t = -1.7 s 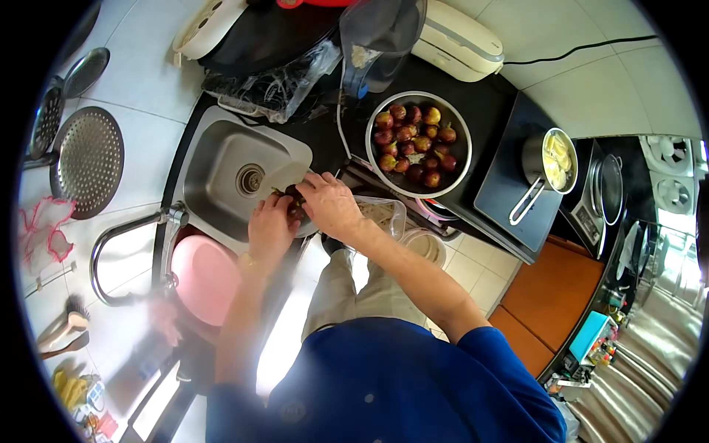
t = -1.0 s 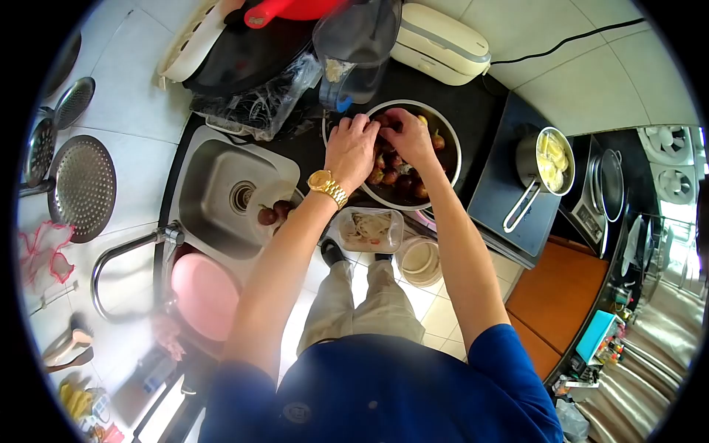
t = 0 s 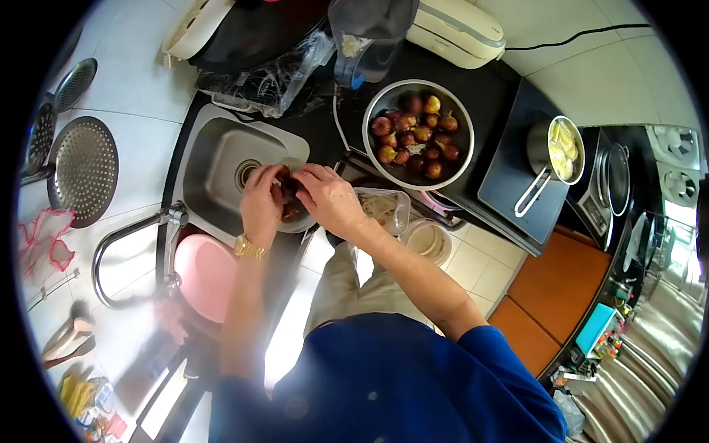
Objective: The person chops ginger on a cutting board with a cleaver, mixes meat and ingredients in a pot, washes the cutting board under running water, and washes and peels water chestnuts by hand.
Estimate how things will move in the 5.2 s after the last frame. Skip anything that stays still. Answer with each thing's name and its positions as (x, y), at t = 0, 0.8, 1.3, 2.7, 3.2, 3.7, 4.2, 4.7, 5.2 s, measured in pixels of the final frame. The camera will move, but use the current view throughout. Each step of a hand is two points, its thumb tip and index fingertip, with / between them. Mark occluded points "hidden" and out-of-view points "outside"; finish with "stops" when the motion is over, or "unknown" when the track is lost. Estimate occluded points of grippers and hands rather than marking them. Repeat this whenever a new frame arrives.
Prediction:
clear plastic container: (287, 202) (286, 196) (262, 205) (218, 299) (182, 313) (176, 302) (180, 303) stops
chrome faucet spout with spray head: (168, 284) (168, 284) (168, 284) (168, 284) (168, 284) (168, 284) (169, 290) (179, 296) (169, 285)
chrome faucet lever: (178, 214) (178, 214) (178, 214) (178, 214) (168, 225) (164, 240) stops
round reddish-brown fruit: (412, 104) (363, 135) hidden hidden hidden hidden hidden hidden hidden
left hand: (278, 185)/(281, 167) (268, 213)/(266, 206) (266, 226)/(255, 210) (245, 306)/(237, 282) (205, 317)/(201, 306) (196, 300)/(192, 291) (202, 301)/(196, 292) (200, 303)/(194, 295) (202, 300)/(198, 291)
right hand: (306, 190)/(303, 175) (356, 151)/(364, 128) (311, 205)/(302, 191) (250, 299)/(233, 285) (177, 252)/(169, 244) (160, 291)/(152, 282) (161, 295)/(163, 291) (165, 298)/(166, 293) (160, 296)/(161, 289)

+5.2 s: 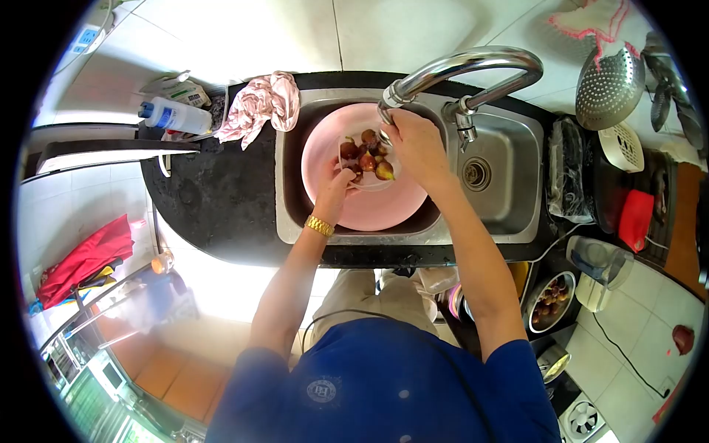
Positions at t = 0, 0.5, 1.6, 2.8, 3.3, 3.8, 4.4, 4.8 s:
clear plastic container: (367, 161) (372, 159) (365, 166) (408, 195) (471, 233) (532, 308) (531, 355) (540, 342)
steel bowl of reddish-brown fruit: (551, 301) (551, 301) (551, 301) (551, 301) (551, 301) (551, 301) (552, 302) (539, 272)
chrome faucet lever: (466, 131) (466, 131) (467, 127) hidden (480, 137) stops
left hand: (351, 172)/(349, 156) (356, 169)/(350, 146) (350, 183)/(342, 159) (434, 220)/(437, 183) (492, 263)/(505, 242) (545, 329)/(555, 321) (540, 310)/(538, 303) (519, 279)/(517, 271)
right hand: (380, 126)/(387, 123) (382, 131)/(386, 122) (451, 139)/(456, 136) (416, 186)/(400, 173) (473, 226)/(464, 207) (539, 299)/(538, 281) (542, 365)/(546, 354) (552, 353)/(554, 343)

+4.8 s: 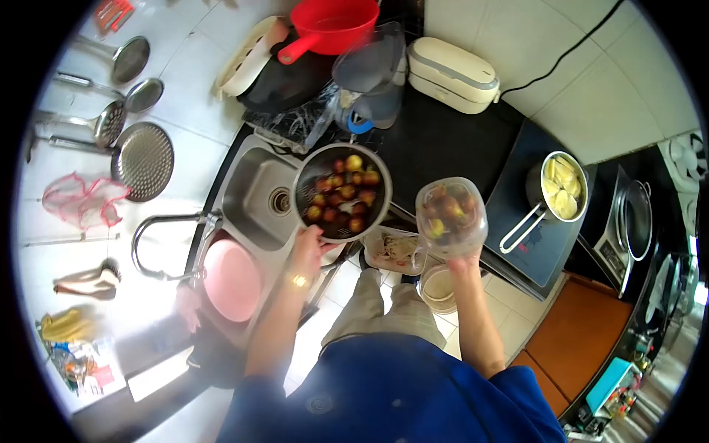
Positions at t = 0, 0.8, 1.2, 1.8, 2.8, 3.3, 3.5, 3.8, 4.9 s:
clear plastic container: (451, 218) (441, 187) (440, 178) (433, 193) stops
steel bowl of reddish-brown fruit: (342, 193) (322, 180) stops
round reddish-brown fruit: hidden hidden hidden (441, 184) (436, 192) (435, 196) (435, 194) (434, 196) (424, 199)
left hand: (320, 227)/(324, 222) (441, 221)/(426, 172) (409, 170)/(432, 172) (412, 173)/(414, 181) (439, 200)/(438, 177) (437, 204)/(442, 188) (440, 203)/(442, 185) (428, 192)/(431, 181) (417, 192)/(421, 187)
right hand: (479, 206)/(464, 196) (451, 175)/(441, 169) (423, 176)/(433, 168) (441, 187)/(442, 176) (447, 199)/(444, 195) (445, 202)/(443, 196) (448, 199)/(443, 196) (446, 196)/(442, 197) (434, 196)/(434, 191)

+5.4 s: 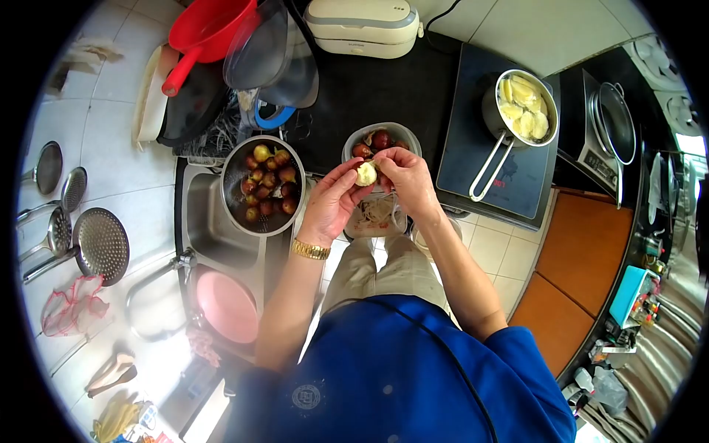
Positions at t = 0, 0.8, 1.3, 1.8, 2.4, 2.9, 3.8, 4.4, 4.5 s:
round reddish-brown fruit: (366, 174) (366, 171) (371, 167) (364, 164) (369, 170) (364, 162) (371, 166) (364, 156) (365, 156)
left hand: (349, 171)/(359, 159) (357, 164)/(360, 159) (358, 165)/(365, 154) (355, 158)/(362, 151) (365, 163)/(370, 154) (355, 159)/(363, 147) (368, 165)/(369, 153) (353, 158)/(357, 145) (354, 157)/(356, 146)
right hand: (378, 157)/(374, 161) (374, 163)/(370, 155) (384, 153)/(379, 154) (382, 152)/(381, 145) (379, 158)/(378, 152) (386, 149)/(386, 143) (381, 156)/(379, 152) (388, 150)/(387, 142) (386, 153)/(386, 146)

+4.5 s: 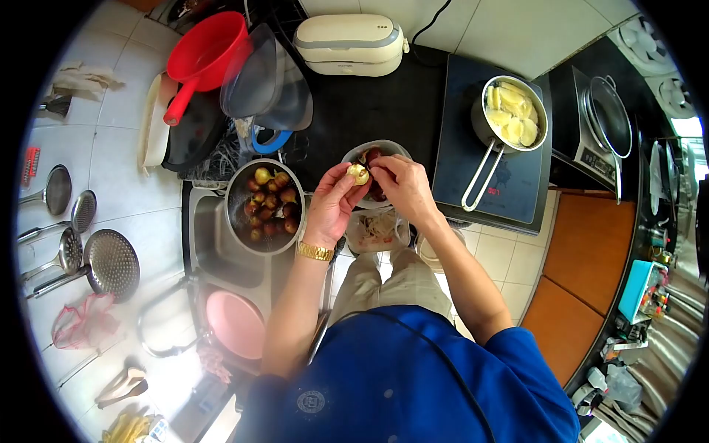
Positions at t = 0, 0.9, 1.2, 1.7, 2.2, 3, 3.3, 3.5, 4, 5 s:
left hand: (347, 177)/(349, 166) (347, 184)/(352, 169) (349, 181)/(351, 167) (349, 184)/(355, 169) (362, 184)/(357, 173) (364, 181)/(364, 167) (365, 180)/(360, 170) (361, 178)/(357, 166) (356, 177)/(357, 166) (345, 178)/(354, 161)

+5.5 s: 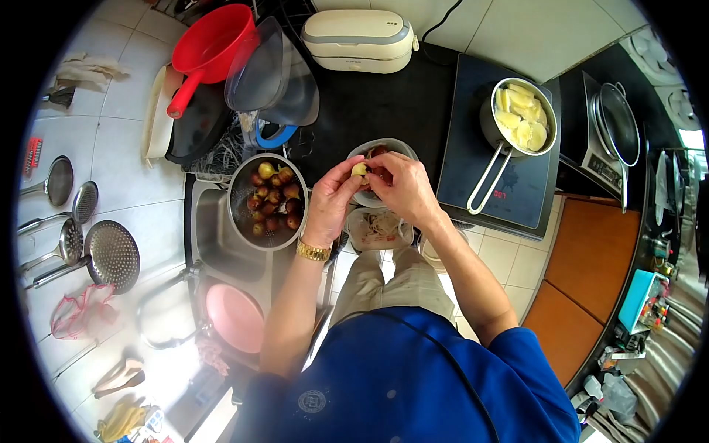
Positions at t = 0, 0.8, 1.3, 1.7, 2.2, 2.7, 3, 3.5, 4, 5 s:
round reddish-brown fruit: (360, 172) (360, 176) (354, 176) (405, 147) (503, 111) (502, 102) stops
round reddish-brown fruit: hidden hidden hidden hidden hidden (378, 156) (378, 156) (377, 157) (373, 163) (377, 171)
left hand: (359, 177)/(364, 157) (362, 182)/(364, 165) (346, 179)/(354, 160) (409, 152)/(414, 133) (511, 113)/(514, 101) (348, 168)/(350, 161) (352, 181)/(353, 173) (357, 179)/(356, 169) (371, 170)/(366, 156) (381, 181)/(380, 159)
right hand: (371, 175)/(371, 164) (375, 173)/(374, 165) (387, 168)/(384, 163) (388, 177)/(388, 174) (394, 192)/(393, 179) (391, 166)/(388, 157) (379, 158)/(383, 149) (376, 166)/(380, 147) (384, 172)/(385, 157) (391, 173)/(391, 168)

